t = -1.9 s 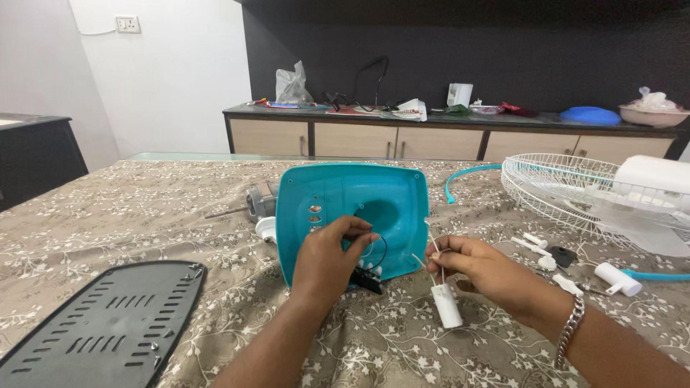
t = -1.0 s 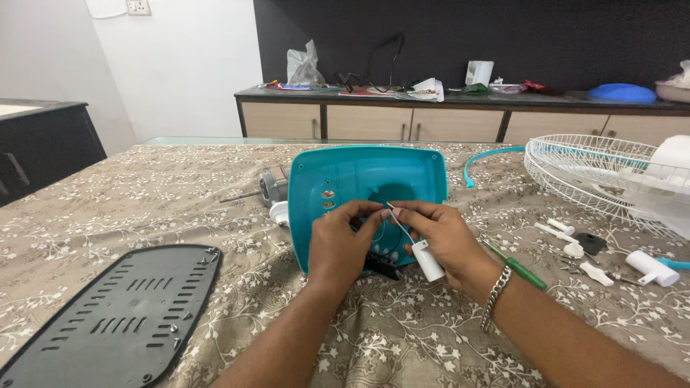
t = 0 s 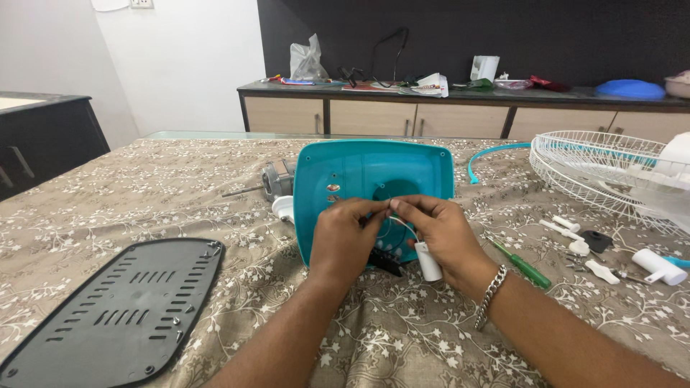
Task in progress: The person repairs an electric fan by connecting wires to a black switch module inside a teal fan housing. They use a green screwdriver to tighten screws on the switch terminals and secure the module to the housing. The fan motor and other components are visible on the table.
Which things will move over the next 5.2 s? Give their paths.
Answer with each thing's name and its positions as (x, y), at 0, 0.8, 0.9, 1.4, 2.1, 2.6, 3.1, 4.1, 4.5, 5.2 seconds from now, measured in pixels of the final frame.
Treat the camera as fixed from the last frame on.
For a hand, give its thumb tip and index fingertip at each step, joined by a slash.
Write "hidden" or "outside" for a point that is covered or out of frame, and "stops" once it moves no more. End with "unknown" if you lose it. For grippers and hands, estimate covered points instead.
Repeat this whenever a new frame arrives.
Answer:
white cylindrical capacitor with leads: (428, 262) (429, 263) (429, 263) (427, 262) (425, 259) (417, 270) (421, 262) (417, 253) stops
left hand: (385, 212)/(386, 202) (376, 207)/(381, 184) (378, 207)/(383, 183) (389, 204)/(396, 188) (390, 193)/(381, 193) (371, 206)/(364, 218) (378, 209)/(383, 197) (374, 199)/(381, 182) (375, 202)/(378, 200) (379, 198)/(385, 194)
right hand: (399, 204)/(390, 209) (399, 203)/(390, 210) (400, 204)/(390, 211) (402, 205)/(390, 211) (391, 206)/(384, 209) (388, 214)/(384, 213) (393, 207)/(384, 209) (395, 205)/(394, 203) (395, 210)/(396, 207) (399, 202)/(399, 199)

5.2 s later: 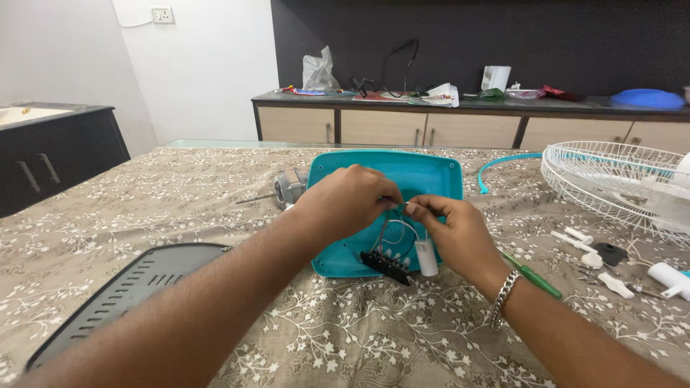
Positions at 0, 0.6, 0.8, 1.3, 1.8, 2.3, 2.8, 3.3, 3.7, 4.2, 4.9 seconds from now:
thin black wire: hidden hidden hidden hidden hidden hidden hidden hidden (399, 216) (417, 236) (413, 246)
left hand: (390, 206)/(397, 202) (396, 212)/(402, 201) (396, 211)/(398, 204) (400, 208)/(394, 214) (397, 209)/(400, 204) (397, 208)/(390, 209) (398, 216)/(389, 220) (401, 216)/(399, 212) (399, 258)/(382, 232) (413, 234)/(404, 228) (412, 217)/(413, 213)
right hand: (410, 210)/(410, 207) (411, 210)/(405, 211) (412, 214)/(408, 212) (409, 219)/(410, 207) (410, 211)/(411, 209) (407, 219)/(407, 217) (415, 224)/(412, 212) (415, 239)/(423, 217) (420, 233)/(424, 221) (434, 223)/(430, 215) (429, 224)/(426, 213)

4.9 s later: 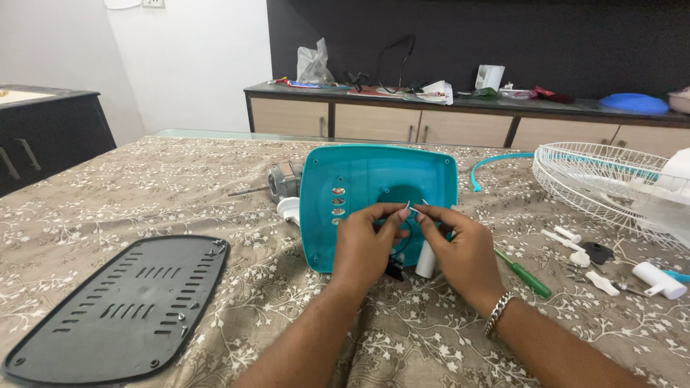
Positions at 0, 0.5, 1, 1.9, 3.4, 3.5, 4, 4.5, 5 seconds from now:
right hand: (421, 220)/(418, 210) (417, 222)/(417, 213) (413, 224)/(412, 211) (414, 221)/(413, 216) (410, 219)/(413, 211) (411, 216)/(412, 210) (410, 221)/(404, 224) (412, 220)/(405, 221) (411, 221)/(400, 227)

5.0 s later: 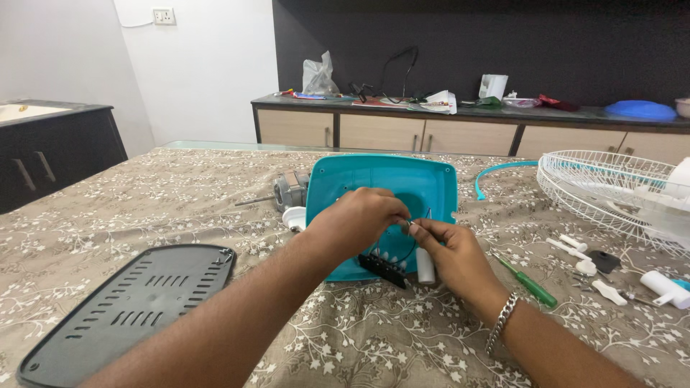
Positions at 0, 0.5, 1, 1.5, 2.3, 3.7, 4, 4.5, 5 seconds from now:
thin black wire: (412, 247) (411, 247) (409, 249) (412, 249) (410, 253) (413, 251) (412, 251) (410, 251) (401, 219)
left hand: (400, 221)/(406, 217) (399, 214)/(399, 201) (400, 216)/(398, 203) (401, 230)/(413, 209) (395, 232)/(404, 230) (405, 221)/(405, 214) (399, 224)/(404, 220) (402, 273)/(401, 254) (410, 236)/(414, 249)
right hand: (414, 230)/(403, 236) (412, 233)/(404, 234) (409, 233)/(400, 235) (416, 229)/(404, 239) (408, 238)/(403, 244) (412, 233)/(411, 230) (413, 233)/(413, 231) (427, 236)/(417, 226) (427, 231)/(418, 222)

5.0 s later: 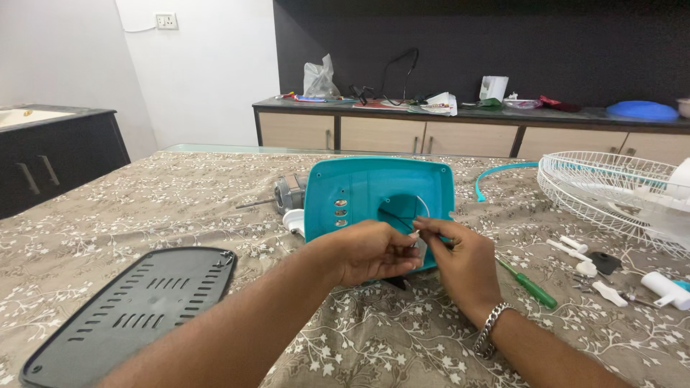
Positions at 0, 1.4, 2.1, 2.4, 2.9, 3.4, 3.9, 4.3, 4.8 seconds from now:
black switch module: (396, 281) (396, 281) (396, 281) (396, 281) (396, 281) (391, 265) (375, 265) (387, 277) (387, 277)
left hand: (409, 236)/(414, 249) (395, 241)/(402, 252) (366, 234)/(355, 230) (302, 206)/(286, 194) (316, 219)/(307, 206) (324, 224)/(316, 208) (320, 239)/(291, 209) (395, 239)/(379, 208) (404, 235)/(402, 234)
right hand: (426, 231)/(417, 222) (413, 245)/(403, 234) (430, 239)/(428, 216) (397, 254)/(409, 260) (412, 243)/(421, 233) (389, 280)/(406, 244) (397, 262)/(393, 259) (415, 243)/(421, 235) (411, 240)/(429, 237)

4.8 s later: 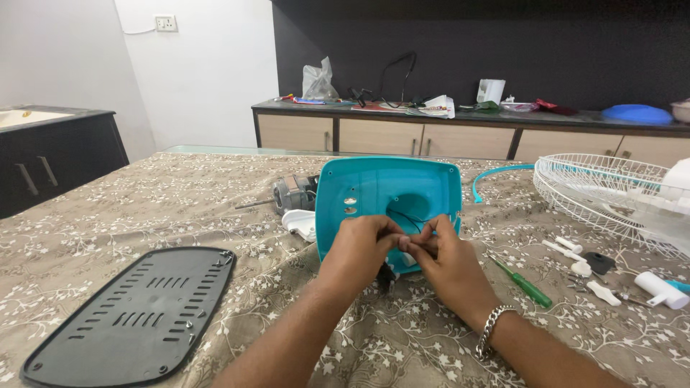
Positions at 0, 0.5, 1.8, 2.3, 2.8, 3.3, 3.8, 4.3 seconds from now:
short white wire piece: hidden hidden hidden (496, 216) (410, 208) (403, 228) stops
left hand: (400, 237)/(398, 236) (400, 245)/(388, 230) (402, 226)/(401, 227) (402, 225)/(403, 221) (395, 224)/(393, 219) (396, 228)/(398, 223) stops
right hand: (407, 242)/(424, 239) (410, 243)/(430, 237) (479, 223)/(502, 229) (508, 233)/(512, 241) (418, 216)/(405, 232) (412, 238)/(404, 253) (408, 238)/(401, 255) (405, 236)/(399, 250)

